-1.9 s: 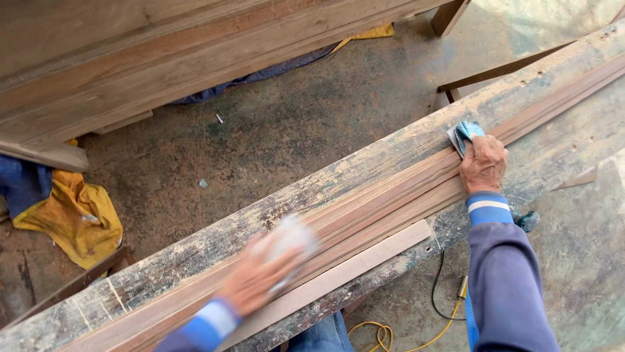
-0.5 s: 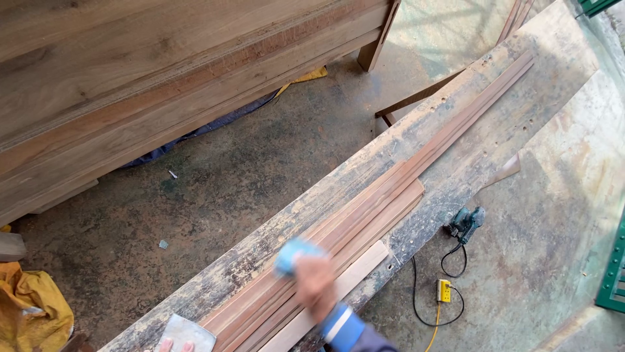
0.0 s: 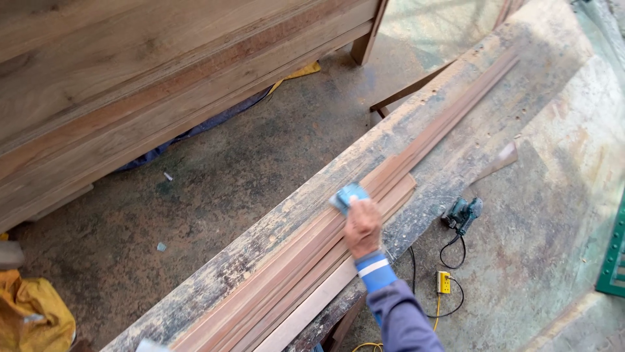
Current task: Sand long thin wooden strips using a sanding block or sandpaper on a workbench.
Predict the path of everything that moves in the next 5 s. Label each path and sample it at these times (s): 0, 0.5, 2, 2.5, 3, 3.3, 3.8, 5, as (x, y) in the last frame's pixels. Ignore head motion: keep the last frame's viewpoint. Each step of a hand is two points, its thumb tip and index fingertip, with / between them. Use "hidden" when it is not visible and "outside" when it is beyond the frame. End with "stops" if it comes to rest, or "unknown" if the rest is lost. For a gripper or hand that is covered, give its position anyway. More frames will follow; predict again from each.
folded blue sandpaper: (350, 198) (262, 289) (285, 263) (291, 244) (337, 205) (316, 230) (340, 212) (311, 234)
grey-white sandpaper pad: hidden hidden outside outside (227, 300) stops
bundle of long reddish wooden strips: hidden hidden (222, 334) (244, 318) (292, 269) (294, 271) (298, 264) (299, 267)
right hand: (352, 203)/(353, 210) (264, 302)/(262, 301) (262, 286)/(268, 296) (290, 258)/(292, 259) (336, 215)/(337, 220) (325, 221)/(329, 227) (352, 205)/(353, 210) (326, 227)/(329, 236)

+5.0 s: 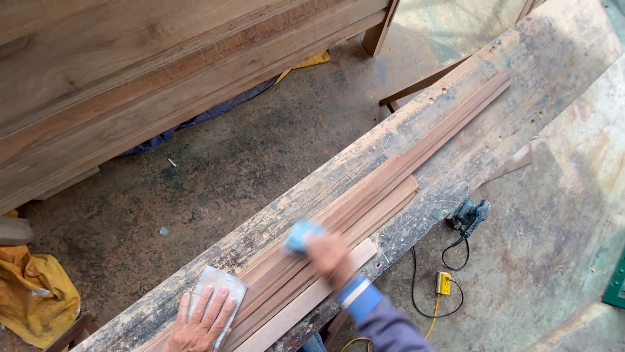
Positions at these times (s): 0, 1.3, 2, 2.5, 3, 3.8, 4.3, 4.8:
folded blue sandpaper: (304, 237) (377, 190) (383, 178) (381, 174) (362, 191) (255, 275) (334, 212) (210, 289)
grey-white sandpaper pad: (216, 298) (216, 294) (216, 297) (217, 297) (215, 299) (214, 301) (166, 346) outside
bundle of long reddish wooden strips: (291, 268) (288, 267) (290, 263) (292, 260) (294, 262) (287, 261) (263, 284) (228, 305)
left hand: (231, 327)/(231, 299) (227, 318)/(229, 297) (231, 328)/(230, 299) (231, 329)/(229, 299) (229, 330)/(230, 300) (222, 331)/(231, 300) outside/(179, 349) outside
right hand: (319, 230)/(321, 240) (372, 193)/(381, 189) (369, 187)/(377, 185) (361, 189)/(366, 194) (346, 205)/(351, 206) (281, 261)/(281, 243) (330, 217)/(336, 206) (221, 292)/(218, 279)

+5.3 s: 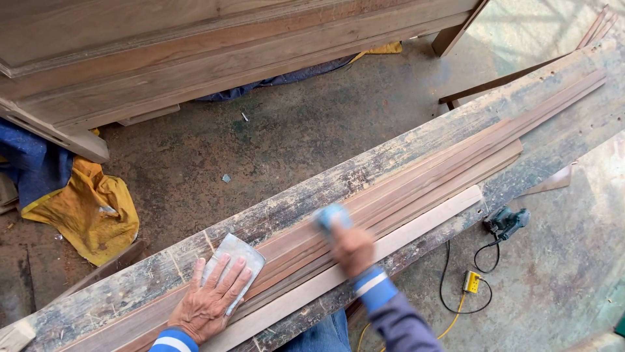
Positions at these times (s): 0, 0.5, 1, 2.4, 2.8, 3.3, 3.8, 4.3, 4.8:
folded blue sandpaper: (332, 219) (349, 215) (381, 193) (374, 184) (413, 172) (369, 192) (397, 173) (412, 168) (401, 186)
right hand: (338, 225)/(338, 220) (349, 220)/(351, 218) (376, 198)/(374, 195) (373, 192)/(375, 195) (397, 183)/(398, 192) (387, 188)/(389, 194) (391, 183)/(392, 190) (393, 182)/(393, 187) (373, 197)/(376, 203)

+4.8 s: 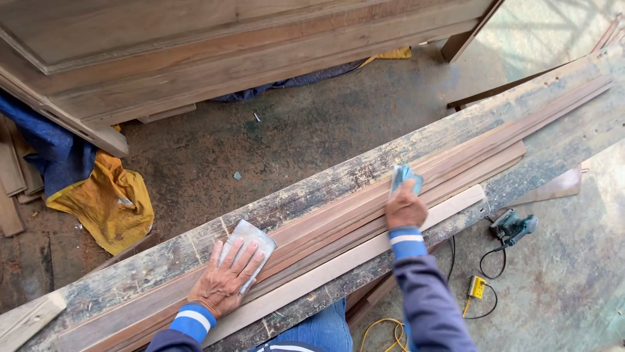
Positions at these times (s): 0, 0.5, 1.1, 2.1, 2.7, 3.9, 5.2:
folded blue sandpaper: (405, 181) (383, 181) (312, 218) (419, 178) (328, 225) (413, 191) (466, 151)
grey-white sandpaper pad: (247, 251) (247, 251) (244, 250) (243, 250) (243, 252) (243, 250) (412, 177)
bundle of long reddish wooden strips: (356, 214) (352, 211) (356, 208) (362, 212) (343, 217) (349, 214) (388, 189)
left hand: (255, 280)/(262, 251) (255, 280)/(261, 251) (251, 279)/(260, 251) (250, 282)/(258, 252) (251, 280)/(258, 252) (251, 281)/(257, 251) (405, 207)/(418, 186)
right hand: (378, 191)/(381, 197) (358, 194)/(362, 196) (325, 226)/(325, 223) (415, 183)/(422, 180) (337, 218)/(346, 217) (406, 196)/(421, 188) (462, 158)/(467, 140)

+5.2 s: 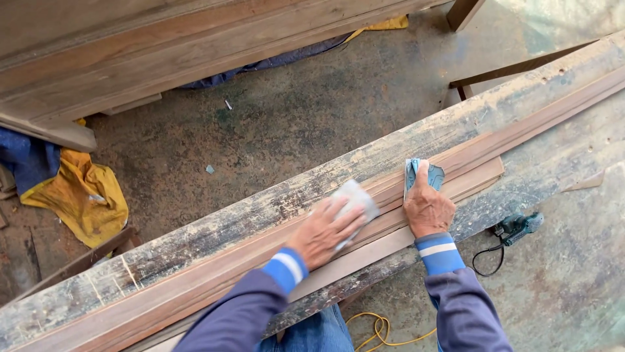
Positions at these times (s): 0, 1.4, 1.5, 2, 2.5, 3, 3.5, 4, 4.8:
grey-white sandpaper pad: (350, 208) (266, 270) (179, 328) (231, 285) (302, 228) (211, 288) (301, 239) (317, 227) (297, 236)
bundle of long reddish wooden strips: (327, 217) (284, 256) (280, 257) (281, 254) (276, 254) (281, 249) (285, 247) (290, 242) (301, 237)
left hand: (339, 245)/(355, 221) (279, 298)/(282, 270) (221, 337)/(219, 308) (252, 304)/(241, 282) (308, 257)/(301, 235) (226, 307)/(234, 282) (312, 259)/(312, 239) (324, 248)/(329, 228) (322, 254)/(323, 232)

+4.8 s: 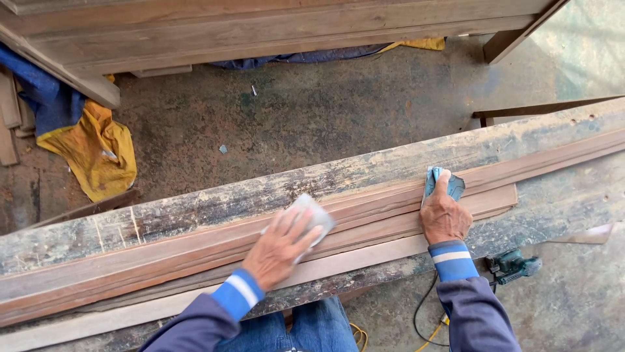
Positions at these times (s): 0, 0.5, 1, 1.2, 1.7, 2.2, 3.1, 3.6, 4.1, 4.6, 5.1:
folded blue sandpaper: (442, 184) (443, 184) (444, 186) (443, 185) (442, 186) (443, 185) (438, 188) (296, 217) stops
grey-white sandpaper pad: (304, 223) (334, 216) (309, 223) (265, 239) (279, 238) (301, 231) (193, 260) (257, 240) (192, 256) (172, 263) (158, 266)
bundle of long reddish wooden strips: (305, 228) (316, 224) (316, 225) (317, 224) (314, 223) (311, 223) (283, 237) (234, 252) (211, 260) (211, 259) (219, 252)
left hand: (324, 246)/(330, 224) (351, 235)/(361, 216) (317, 246)/(327, 226) (286, 259)/(291, 235) (301, 258)/(309, 235) (321, 254)/(329, 234) (197, 287)/(208, 263) (251, 268)/(258, 249) (193, 279)/(202, 263) (181, 284)/(194, 265) (181, 286)/(189, 266)
right hand: (435, 193)/(448, 171) (436, 193)/(448, 172) (436, 195)/(449, 172) (436, 195)/(448, 172) (436, 195)/(447, 173) (436, 194)/(447, 172) (421, 194)/(429, 182) (293, 227)/(293, 202) (297, 220)/(303, 205) stops

